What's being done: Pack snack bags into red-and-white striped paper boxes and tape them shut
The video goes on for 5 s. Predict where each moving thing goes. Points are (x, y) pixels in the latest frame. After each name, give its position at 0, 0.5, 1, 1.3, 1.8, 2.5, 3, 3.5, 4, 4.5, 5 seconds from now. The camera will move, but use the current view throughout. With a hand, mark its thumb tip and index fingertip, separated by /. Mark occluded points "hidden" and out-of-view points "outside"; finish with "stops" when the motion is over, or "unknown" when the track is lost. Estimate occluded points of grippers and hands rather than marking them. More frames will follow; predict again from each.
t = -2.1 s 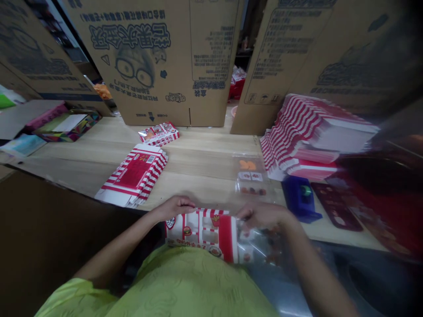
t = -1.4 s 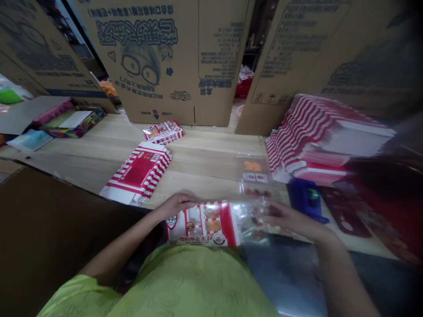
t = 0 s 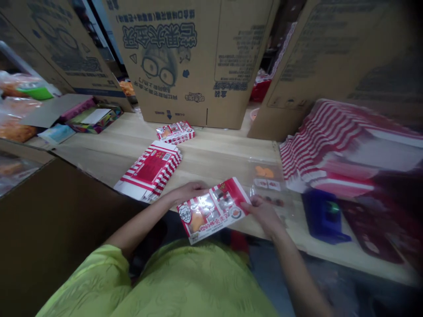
red-and-white windowed snack box: (213, 210) (229, 184) (233, 183) (232, 182) (233, 175) (234, 181) (233, 183) (230, 178) (227, 178) (230, 177) (230, 175)
left hand: (211, 191)/(211, 196) (215, 172)/(207, 153) (211, 187)/(213, 166) (210, 188)/(219, 177) (216, 168)/(219, 169) (215, 178)/(214, 167) (223, 186)/(221, 176) (220, 165)/(222, 167) (214, 168)/(217, 168) (219, 169)/(221, 169) (222, 154)/(217, 161)
right hand: (241, 202)/(245, 205) (252, 174)/(258, 167) (250, 192)/(258, 180) (253, 191)/(254, 182) (254, 175)/(254, 179) (257, 184)/(260, 176) (243, 187)/(246, 178) (246, 175)/(243, 173) (245, 173)/(246, 174) (248, 173)/(245, 178) (251, 158)/(250, 165)

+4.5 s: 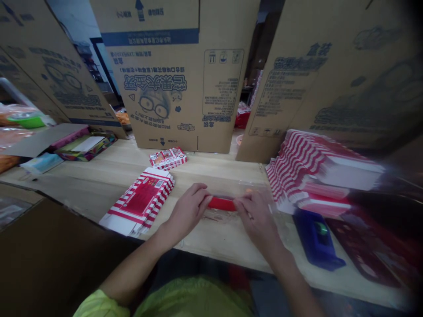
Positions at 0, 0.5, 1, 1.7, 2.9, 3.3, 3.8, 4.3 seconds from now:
left hand: (210, 199)/(212, 198) (211, 184)/(208, 189) (215, 180)/(213, 178) (219, 188)/(223, 185) (219, 185)/(222, 183) (219, 197)/(220, 195) (218, 199)/(215, 195) (217, 200)/(214, 196)
right hand: (236, 202)/(235, 207) (238, 186)/(238, 193) (238, 182)/(241, 186) (286, 200)/(284, 195) (330, 268)/(334, 274) (295, 225)/(296, 211) (221, 194)/(221, 187) (223, 199)/(224, 200)

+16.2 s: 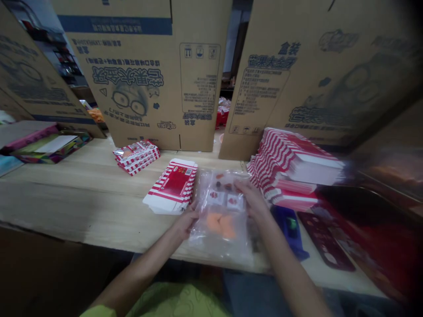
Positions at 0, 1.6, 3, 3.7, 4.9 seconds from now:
bunch of clear snack bags: (221, 214) (277, 254) (233, 191) (242, 190) (242, 190)
clear snack bag with orange sweets: hidden hidden (179, 178) (209, 238) hidden
left hand: (208, 217)/(207, 197) (233, 186)/(236, 175) (183, 187)/(178, 178) (187, 207)/(197, 213) (167, 181)/(171, 174)
right hand: (234, 182)/(235, 180) (308, 236)/(304, 232) (254, 209)/(257, 203) (226, 206)/(217, 202) (179, 180)/(184, 177)

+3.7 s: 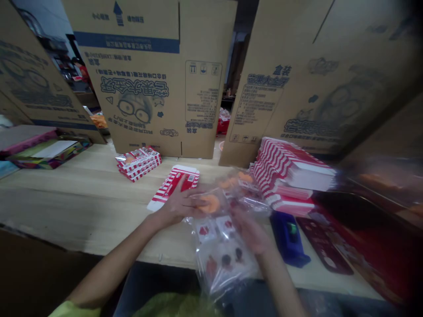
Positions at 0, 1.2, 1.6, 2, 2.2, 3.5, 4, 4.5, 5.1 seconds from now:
red-and-white windowed snack box: (137, 158) (137, 158) (137, 158) (137, 158) (137, 158) (134, 157) (87, 169) (82, 172) (82, 172)
stack of packed striped boxes: (140, 168) (140, 168) (140, 168) (140, 168) (140, 168) (137, 167) (92, 179) stops
flat red-and-white striped box: hidden (177, 189) (177, 186) (168, 212) (161, 228) hidden (175, 213) (179, 214) (179, 228)
left hand: (195, 212)/(205, 218) (172, 187)/(175, 180) (172, 188)/(168, 173) (154, 215)/(157, 187) (149, 235)/(156, 203) (163, 165)/(166, 160) (128, 166)/(131, 161) (183, 227)/(189, 204) (183, 237)/(189, 225)
right hand: (233, 211)/(223, 207) (184, 186)/(188, 183) (183, 191)/(189, 182) (191, 187)/(203, 180) (190, 198)/(203, 187) unknown

